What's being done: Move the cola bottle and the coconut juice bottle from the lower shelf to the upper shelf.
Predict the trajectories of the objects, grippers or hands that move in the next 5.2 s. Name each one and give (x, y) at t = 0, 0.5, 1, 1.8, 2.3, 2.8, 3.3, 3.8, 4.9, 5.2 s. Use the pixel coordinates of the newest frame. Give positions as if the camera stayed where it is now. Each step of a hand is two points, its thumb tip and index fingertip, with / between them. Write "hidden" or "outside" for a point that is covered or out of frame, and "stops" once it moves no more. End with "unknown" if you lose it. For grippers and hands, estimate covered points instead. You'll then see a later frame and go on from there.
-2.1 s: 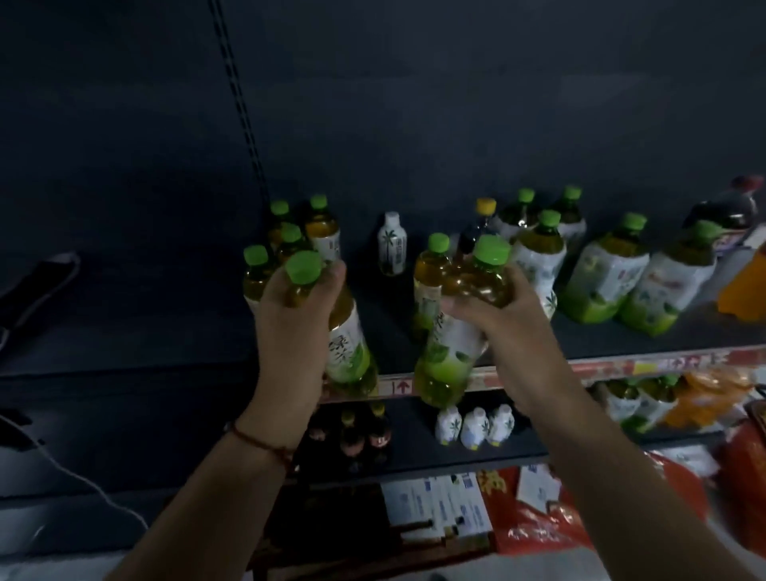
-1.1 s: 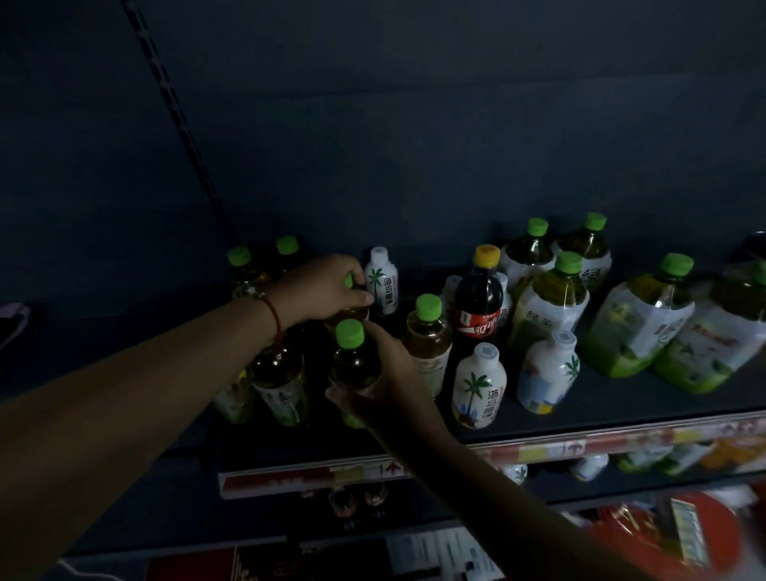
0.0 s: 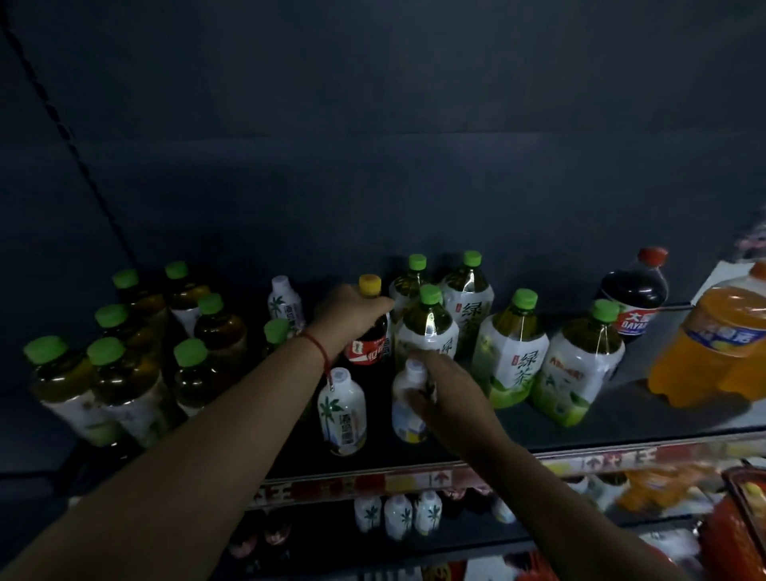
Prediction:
yellow-capped cola bottle: (369, 333) (370, 322) (381, 309) (556, 353) (587, 355) (516, 530) outside (336, 535) (345, 522) (345, 522)
large red-capped Dayao cola bottle: (630, 305) (630, 305) (630, 305) (630, 305) (639, 303) (709, 536) outside (456, 562) (495, 533) (482, 528)
left hand: (395, 306)/(380, 318) (380, 284)/(376, 294) (344, 241)/(356, 246) (580, 322)/(542, 312) (607, 319)/(575, 323) (545, 500)/(500, 467) outside (355, 533)/(330, 511) (444, 537)/(426, 489) (434, 524)/(420, 482)
right hand: (405, 389)/(407, 357) (417, 396)/(412, 348) (433, 381)/(432, 342) (681, 318)/(675, 316) (622, 317)/(638, 286) (693, 571)/(675, 494) outside outside/(450, 537) (480, 536)/(496, 513) (464, 532)/(482, 510)

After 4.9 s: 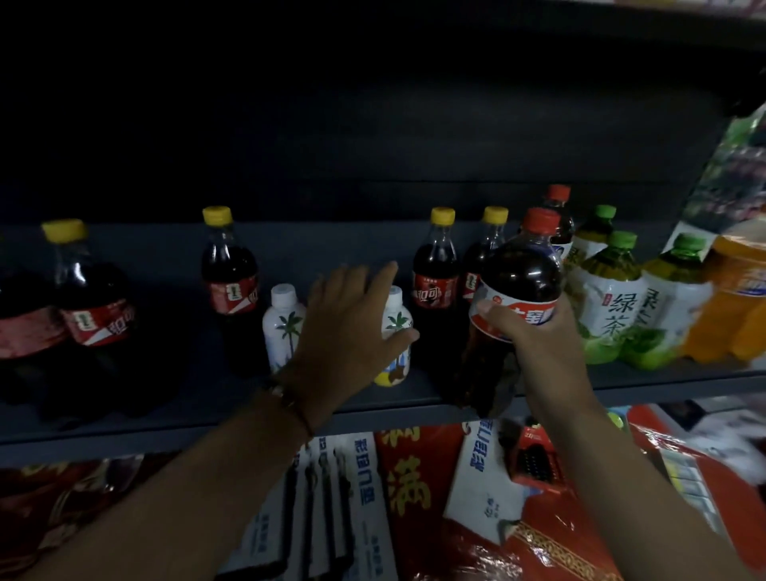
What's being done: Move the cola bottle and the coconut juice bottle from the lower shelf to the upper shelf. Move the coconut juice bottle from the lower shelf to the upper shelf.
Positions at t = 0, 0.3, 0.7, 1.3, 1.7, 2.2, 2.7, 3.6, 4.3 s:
large red-capped Dayao cola bottle: (510, 311) (485, 311) (437, 312) (396, 245) (360, 277) stops
white coconut juice bottle: hidden hidden (321, 387) (274, 431) (225, 466) (274, 445) (292, 486) outside outside
white coconut juice bottle: (394, 338) (394, 338) (371, 347) (343, 388) (303, 406) (363, 468) (392, 512) outside outside
left hand: (415, 328)/(386, 265) (400, 343)/(379, 284) (370, 338)/(350, 320) (332, 374)/(309, 362) (291, 381)/(266, 368) (256, 295)/(255, 300) (311, 423)/(292, 442) unknown
right hand: (482, 307)/(510, 279) (451, 312)/(485, 280) (406, 316)/(430, 282) (356, 240)/(378, 217) (321, 281)/(367, 258) (336, 481)/(306, 459) (380, 452)/(383, 413) unknown

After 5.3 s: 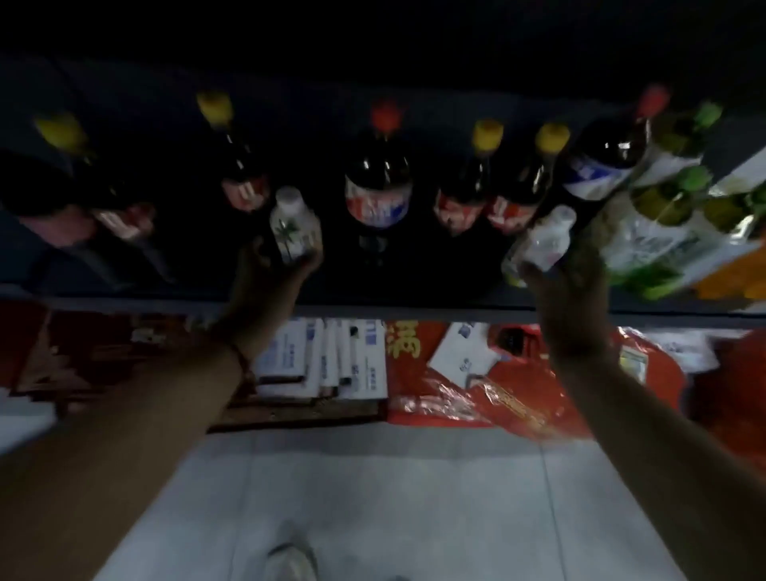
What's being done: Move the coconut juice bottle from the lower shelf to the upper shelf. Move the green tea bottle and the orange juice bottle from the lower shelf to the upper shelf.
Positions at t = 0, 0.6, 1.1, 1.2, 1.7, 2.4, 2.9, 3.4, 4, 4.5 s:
white coconut juice bottle: (294, 228) (326, 250) (333, 322) (315, 341) hidden hidden hidden hidden hidden hidden
white coconut juice bottle: (540, 247) (533, 261) (520, 300) (545, 310) hidden hidden hidden hidden hidden hidden
left hand: (319, 257)/(295, 234) (351, 255)/(315, 239) (361, 324)/(332, 322) (345, 349)/(315, 313) unknown
right hand: (515, 268)/(547, 253) (507, 254)/(560, 247) (494, 294)/(544, 273) (525, 302)/(580, 269) unknown

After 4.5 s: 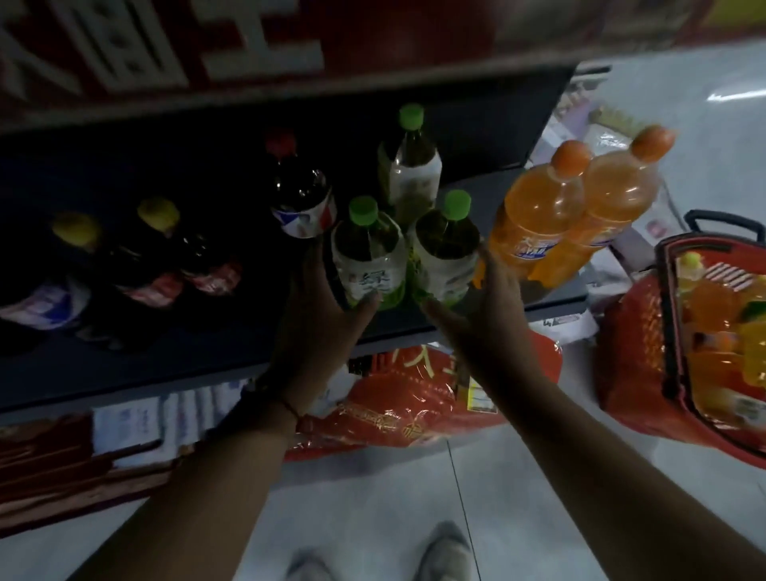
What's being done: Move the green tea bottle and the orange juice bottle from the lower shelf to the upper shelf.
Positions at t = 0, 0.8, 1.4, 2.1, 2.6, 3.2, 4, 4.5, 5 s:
large square green tea bottle: (369, 255) (330, 398) hidden hidden hidden outside stops
large square green tea bottle: (444, 252) (453, 356) hidden hidden outside outside stops
left hand: (382, 295)/(334, 239) (362, 402)/(317, 363) unknown
right hand: (420, 306)/(469, 246) (439, 371)/(471, 319) unknown

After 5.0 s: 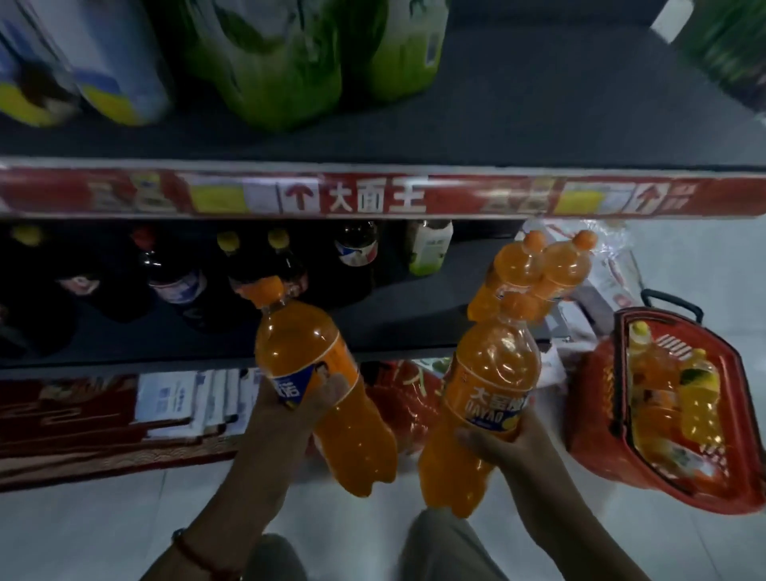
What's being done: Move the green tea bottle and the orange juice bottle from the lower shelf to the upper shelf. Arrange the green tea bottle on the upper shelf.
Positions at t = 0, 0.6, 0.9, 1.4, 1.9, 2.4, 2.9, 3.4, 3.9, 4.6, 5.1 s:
large square green tea bottle: (429, 246) (429, 246) (429, 246) (429, 246) (418, 240) (389, 295) (409, 358) outside outside outside hidden
orange soda bottle: (323, 386) (355, 300) (342, 282) (338, 294) (338, 294) (338, 294) (338, 294) (338, 294) (338, 294) hidden hidden
orange soda bottle: (481, 405) (448, 301) (455, 283) (454, 287) (454, 287) (454, 287) (454, 287) (454, 287) (454, 287) hidden hidden
left hand: (347, 399)/(316, 347) (381, 312)/(352, 283) (369, 293)/(335, 269) (366, 283)/(341, 224) (359, 279)/(330, 224) (362, 277)/(332, 217) (368, 303)/(350, 249) outside outside outside unknown
right hand: (455, 446)/(473, 380) (424, 317)/(446, 294) (430, 299)/(460, 278) (387, 263)/(423, 219) (408, 219)/(449, 207) (372, 284)/(412, 256) (401, 352)/(414, 315) outside outside outside unknown

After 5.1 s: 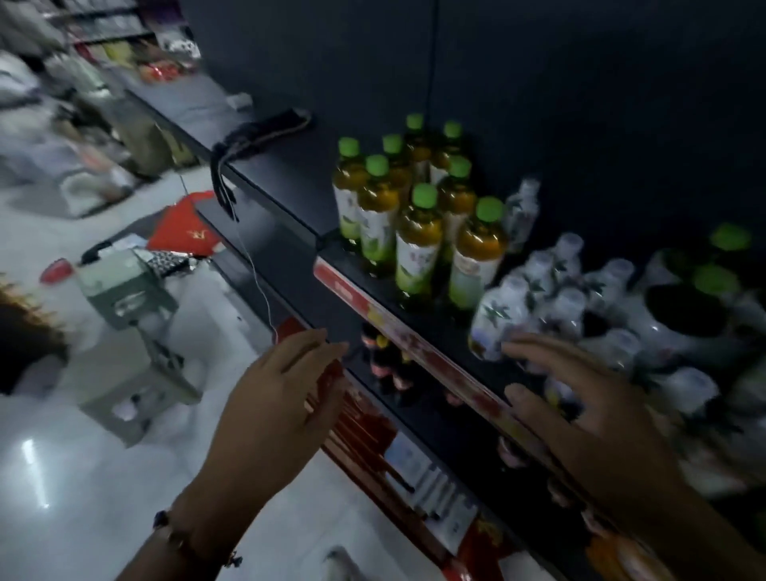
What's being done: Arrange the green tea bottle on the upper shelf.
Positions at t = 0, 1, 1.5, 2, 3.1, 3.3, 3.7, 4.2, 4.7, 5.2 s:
slim green tea bottle: (351, 194) (344, 179) (354, 196) (332, 184) (321, 184) (321, 184) (325, 177) stops
slim green tea bottle: (378, 216) (368, 194) (374, 210) (374, 213) (369, 206) (369, 206) (369, 206) (360, 202) stops
slim green tea bottle: (397, 171) (397, 171) (397, 171) (397, 171) (382, 165) (372, 163) (367, 146) stops
left hand: (341, 384)/(344, 350) (347, 185)/(351, 133) (340, 198)/(369, 150) (327, 198)/(349, 134) (323, 196)/(345, 139) (323, 198)/(344, 138) (325, 195)/(345, 138) (322, 186)/(350, 138) (338, 180)/(362, 123) (362, 202)/(395, 163)
right hand: (512, 387)/(498, 353) (347, 162)/(366, 129) (364, 175)/(374, 156) (366, 180)/(379, 161) (374, 147)/(391, 137) (362, 146)/(382, 146) (399, 120)/(433, 124) (357, 176)/(376, 179) (393, 183)/(429, 187) (400, 202)/(412, 175)

